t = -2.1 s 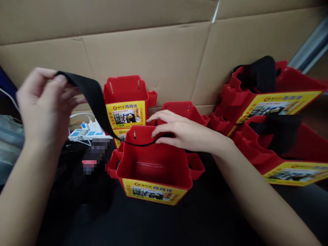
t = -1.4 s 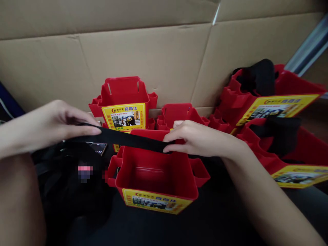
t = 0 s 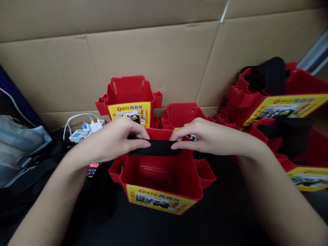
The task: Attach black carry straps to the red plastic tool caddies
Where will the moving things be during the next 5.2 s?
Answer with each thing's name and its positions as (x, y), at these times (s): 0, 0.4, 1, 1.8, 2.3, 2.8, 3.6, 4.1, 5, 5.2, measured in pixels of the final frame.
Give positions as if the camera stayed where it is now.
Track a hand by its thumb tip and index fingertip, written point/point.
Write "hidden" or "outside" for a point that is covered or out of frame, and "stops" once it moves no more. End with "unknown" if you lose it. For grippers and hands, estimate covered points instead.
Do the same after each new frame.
red plastic tool caddy with yellow label: (161, 174) (161, 174) (161, 174) (162, 176) (166, 177) (162, 174) (164, 175) (166, 183) (166, 186) (166, 186)
black carry strap with metal buckle: (160, 147) (159, 150) (154, 175) (146, 138) (157, 142) (129, 161) (126, 170) (130, 165) (140, 181) (166, 120)
left hand: (151, 144)/(149, 147) (150, 145)/(146, 146) (113, 119)/(110, 127) (138, 155)/(145, 135) (151, 146)/(152, 139) (134, 138)/(133, 132) (138, 137)/(136, 128) (142, 140)/(136, 138) (141, 141)/(138, 138) (140, 140)/(136, 140)
right hand: (173, 145)/(173, 150) (172, 155)/(170, 157) (234, 172)/(217, 174) (173, 128)/(169, 127) (170, 133)/(165, 134) (162, 133)/(153, 129) (162, 134)/(152, 129) (159, 134)/(147, 132) (156, 126)/(151, 126) (180, 109)/(177, 105)

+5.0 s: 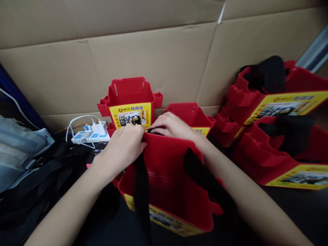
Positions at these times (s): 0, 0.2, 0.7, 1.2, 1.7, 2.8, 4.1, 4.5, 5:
red plastic tool caddy with yellow label: (168, 186) (168, 185) (167, 186) (167, 188) (171, 193) (165, 189) (166, 190) (171, 194) (171, 194)
black carry strap with metal buckle: (142, 181) (166, 120) (165, 123) (165, 152) (160, 139) (160, 154) (162, 145) (159, 127) (165, 132)
left hand: (143, 141)/(140, 139) (141, 140)/(138, 141) (137, 140)/(136, 142) (140, 141)/(136, 142) (151, 140)/(136, 146) (139, 131)/(137, 124) (161, 153)/(159, 153) (165, 139)/(159, 136) (161, 145)/(155, 143)
right hand: (156, 126)/(152, 127) (180, 109)/(177, 105) (175, 115)/(172, 114) (167, 126)/(161, 126) (168, 126)/(161, 126) (201, 108)/(193, 110) unknown

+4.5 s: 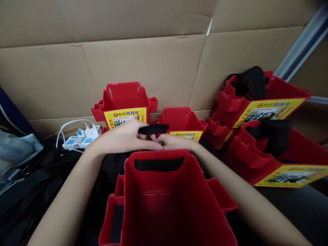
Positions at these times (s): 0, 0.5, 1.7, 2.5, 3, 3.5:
red plastic tool caddy with yellow label: (167, 200) (167, 200) (172, 201) stops
black carry strap with metal buckle: (155, 131) (161, 136) (151, 163) (159, 162) (156, 165) (112, 161)
left hand: (161, 145)/(155, 141) (157, 150)/(150, 148) (126, 154)/(129, 154) unknown
right hand: (155, 145)/(155, 146) (171, 121)/(160, 121) (162, 157)/(157, 161) (176, 150)/(175, 153) (162, 152)/(144, 145) (159, 161)/(158, 163)

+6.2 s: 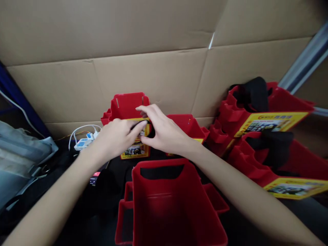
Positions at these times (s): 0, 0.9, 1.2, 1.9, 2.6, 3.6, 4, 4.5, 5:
black carry strap with metal buckle: (146, 130) (151, 140) (151, 137) (140, 127) (156, 136) (154, 139) (158, 141) stops
left hand: (144, 123)/(136, 133) (142, 135)/(141, 139) (145, 133)/(145, 138) (133, 110)/(126, 121) (136, 147)/(138, 149) (150, 144)/(150, 144) (155, 149)/(155, 150) (148, 145)/(149, 145) (156, 145)/(158, 142)

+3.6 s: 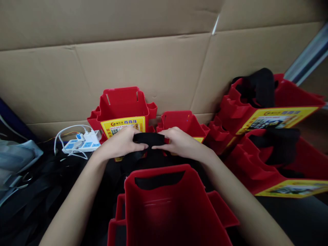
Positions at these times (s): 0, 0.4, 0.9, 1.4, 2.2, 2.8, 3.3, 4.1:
black carry strap with metal buckle: (150, 140) (154, 142) (152, 143) (153, 143) (150, 133) (163, 138) (157, 136) (151, 142)
left hand: (145, 147)/(146, 147) (152, 152)/(152, 153) (143, 148)/(145, 147) (153, 147)/(155, 143) (147, 123)/(147, 125) (160, 134)/(157, 139) (152, 131)/(148, 130) (154, 136)/(152, 136)
right hand: (157, 148)/(152, 141) (162, 138)/(162, 140) (170, 140)/(164, 129) (156, 153)/(150, 141) (153, 136)/(150, 131) (159, 124)/(158, 126) (161, 127)/(158, 134) (154, 139)/(157, 137)

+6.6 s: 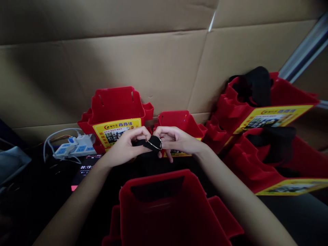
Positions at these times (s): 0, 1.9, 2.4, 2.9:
black carry strap with metal buckle: (152, 144) hidden (157, 149) (151, 140)

